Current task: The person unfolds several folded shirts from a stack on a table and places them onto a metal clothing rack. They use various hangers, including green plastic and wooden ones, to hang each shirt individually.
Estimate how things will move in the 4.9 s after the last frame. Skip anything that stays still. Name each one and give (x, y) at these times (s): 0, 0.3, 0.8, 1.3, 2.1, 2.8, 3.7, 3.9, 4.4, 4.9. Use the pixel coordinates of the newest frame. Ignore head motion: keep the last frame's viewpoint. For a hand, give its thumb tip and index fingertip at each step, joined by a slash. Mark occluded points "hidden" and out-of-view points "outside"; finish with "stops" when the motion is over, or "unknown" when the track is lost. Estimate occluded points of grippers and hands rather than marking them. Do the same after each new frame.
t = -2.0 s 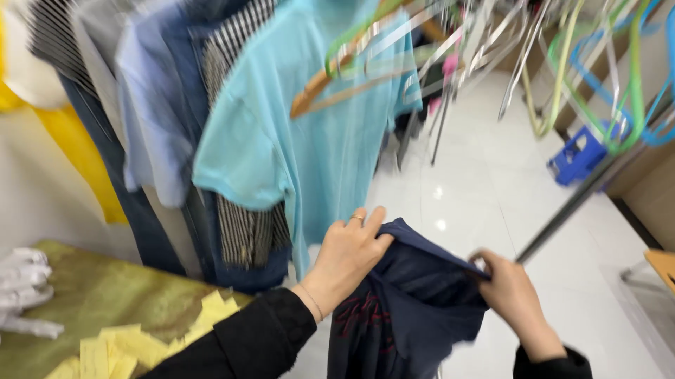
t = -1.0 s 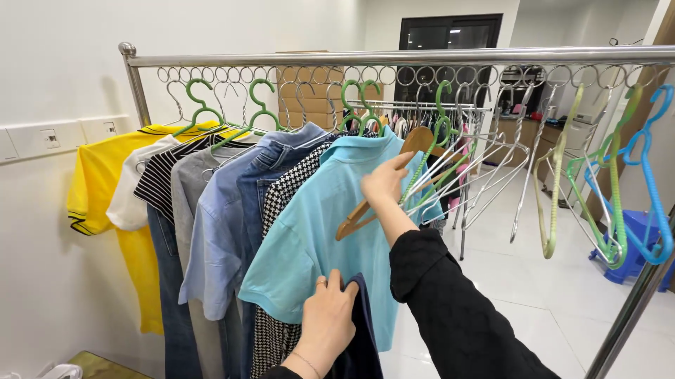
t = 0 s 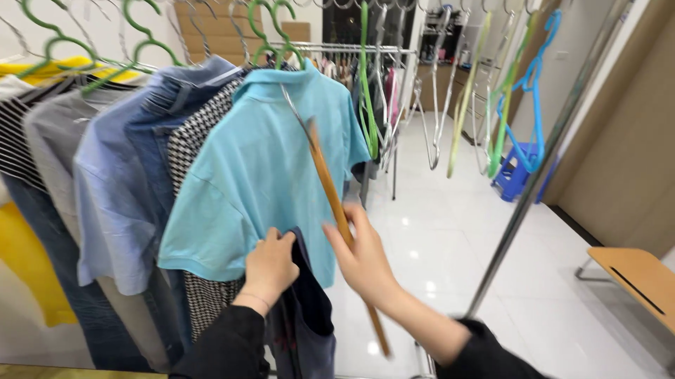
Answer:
navy T-shirt with red lettering: (304, 316) (305, 323) (321, 340) (332, 350) (388, 366) outside (380, 337) (371, 336) (330, 285) (307, 212)
wooden hanger: (335, 211) (412, 318) (435, 342) (437, 316) (491, 298) (430, 297) (473, 269) (434, 278) (325, 199) (316, 59)
left hand: (284, 261)/(292, 243) (290, 263)/(297, 247) (317, 277)/(318, 250) (341, 282)/(351, 265) (402, 302)/(379, 292) (331, 311)/(310, 303) (305, 277)/(297, 277) (324, 277)/(302, 257) (328, 259)/(341, 281) (267, 170)/(302, 173)
right hand: (328, 223)/(335, 214) (450, 375)/(440, 361) outside outside/(449, 356) (548, 377)/outside outside (512, 341)/(504, 341) (474, 356)/(464, 335) (308, 254)/(325, 236) (293, 105)/(310, 102)

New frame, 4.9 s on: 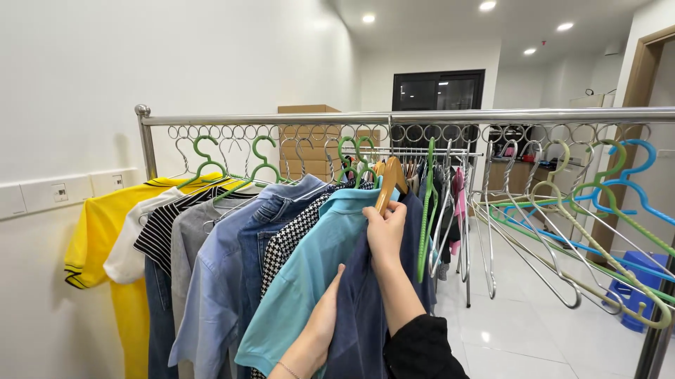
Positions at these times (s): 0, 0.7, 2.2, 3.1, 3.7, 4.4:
navy T-shirt with red lettering: (369, 305) (369, 334) stops
wooden hanger: (390, 181) (376, 230) stops
left hand: (343, 265)/(372, 270) outside/(330, 364) unknown
right hand: (368, 210)/(382, 207) (343, 347)/(346, 317) unknown

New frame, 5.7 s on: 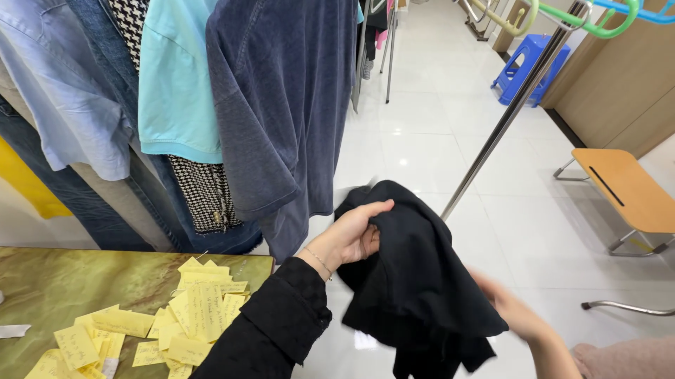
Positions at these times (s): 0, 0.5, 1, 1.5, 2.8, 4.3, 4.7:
black T-shirt with colorful print: (417, 279) (418, 244) (438, 292) (409, 274) (300, 165) (340, 209) (350, 236)
green plastic hanger: outside outside outside outside outside (514, 196) (481, 220)
left hand: (392, 205)/(397, 216) (358, 182)/(373, 182) (416, 250)/(410, 195) (362, 226)/(377, 215) (293, 91)/(292, 96) (338, 130)/(352, 119) (341, 131)/(345, 128)
right hand: (461, 305)/(445, 269) (471, 257)/(477, 273) (413, 228)/(415, 245) (445, 229)/(435, 218) outside (535, 256)/(519, 231) (504, 276)/(486, 253)

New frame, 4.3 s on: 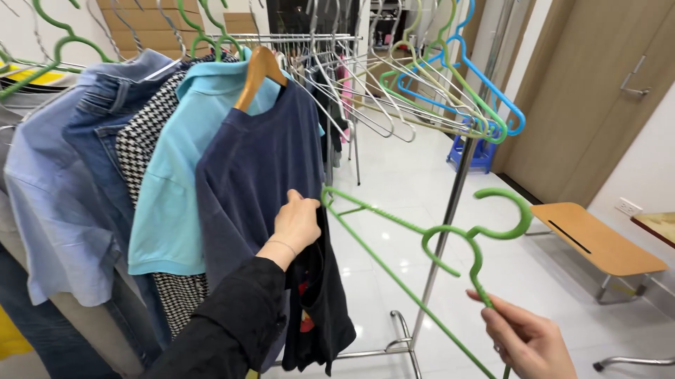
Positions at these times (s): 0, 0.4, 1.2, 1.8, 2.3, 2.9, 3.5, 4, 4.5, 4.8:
black T-shirt with colorful print: (316, 295) (332, 321) (388, 341) (391, 347) (438, 376) (379, 296) (267, 258) (253, 188) (234, 202) (234, 202)
green plastic hanger: (448, 263) (430, 288) (477, 290) (445, 257) (471, 282) (434, 262) (259, 101) (283, 38) (278, 44) (278, 44)
left hand: (306, 223)/(318, 211) (309, 223)/(312, 220) (383, 254)/(353, 255) (339, 252)/(310, 256) (372, 287)/(340, 279) (346, 264)/(332, 248) (279, 225)/(299, 219) (230, 123)/(265, 150) (231, 203)/(235, 197) (109, 338)/(135, 306)
right hand: (487, 313)/(470, 292) (469, 337)/(450, 317) (520, 307)/(504, 295) (535, 354)/(540, 345) (514, 313)/(516, 313) (465, 320)/(455, 316) (237, 164)/(241, 146) (261, 80)/(272, 74) (229, 147)/(231, 112) (130, 341)/(112, 342)

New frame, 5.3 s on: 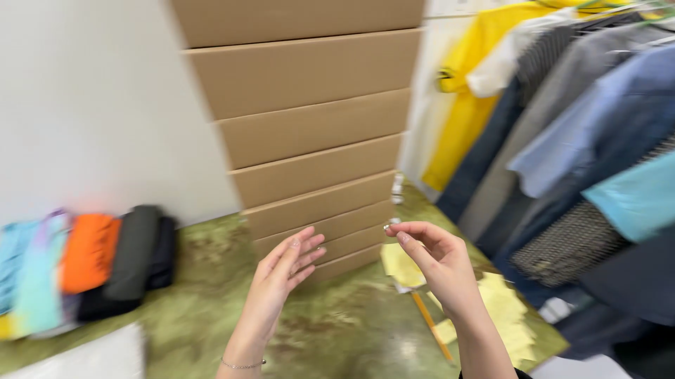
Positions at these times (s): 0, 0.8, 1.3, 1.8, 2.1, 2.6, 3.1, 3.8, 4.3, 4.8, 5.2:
pastel tie-dye shirt: (42, 274) (42, 274) (55, 261) (10, 222) (185, 268) outside outside outside outside outside outside
left hand: (297, 242)/(315, 230) (69, 295)/(60, 287) (78, 307)/(40, 284) outside (145, 300)/(161, 258) (407, 378)/(452, 360) outside outside outside outside outside
right hand: (401, 236)/(391, 232) (255, 278)/(252, 274) (261, 281)/(256, 280) (247, 289)/(244, 287) (304, 294)/(303, 283) (437, 376)/(433, 334) outside outside outside outside outside

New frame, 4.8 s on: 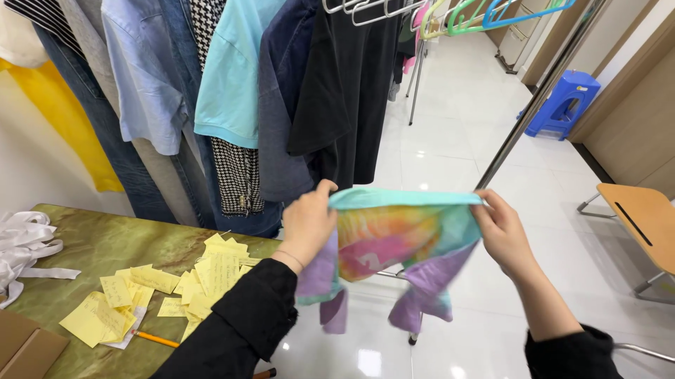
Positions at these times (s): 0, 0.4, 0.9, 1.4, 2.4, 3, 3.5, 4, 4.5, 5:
pastel tie-dye shirt: (390, 242) (415, 247) (404, 274) (465, 298) (448, 293) (431, 230) (302, 172) (323, 139) (359, 189) (358, 219)
white wire hanger: hidden hidden outside outside outside outside outside outside (427, 45) hidden
left hand: (330, 209)/(333, 191) (437, 242)/(412, 235) (386, 186)/(404, 199) (466, 253)/(448, 213) (447, 229)/(440, 236) (365, 162)/(387, 147) (297, 81)/(308, 77) (306, 82)/(317, 74) (353, 123)/(360, 112) (352, 155)/(364, 140)
right hand: (476, 203)/(466, 198) (433, 184)/(419, 177) (462, 284)/(457, 263) (468, 243)/(460, 248) (488, 246)/(477, 236) (486, 215)/(483, 200) outside outside (434, 126)/(436, 146) unknown

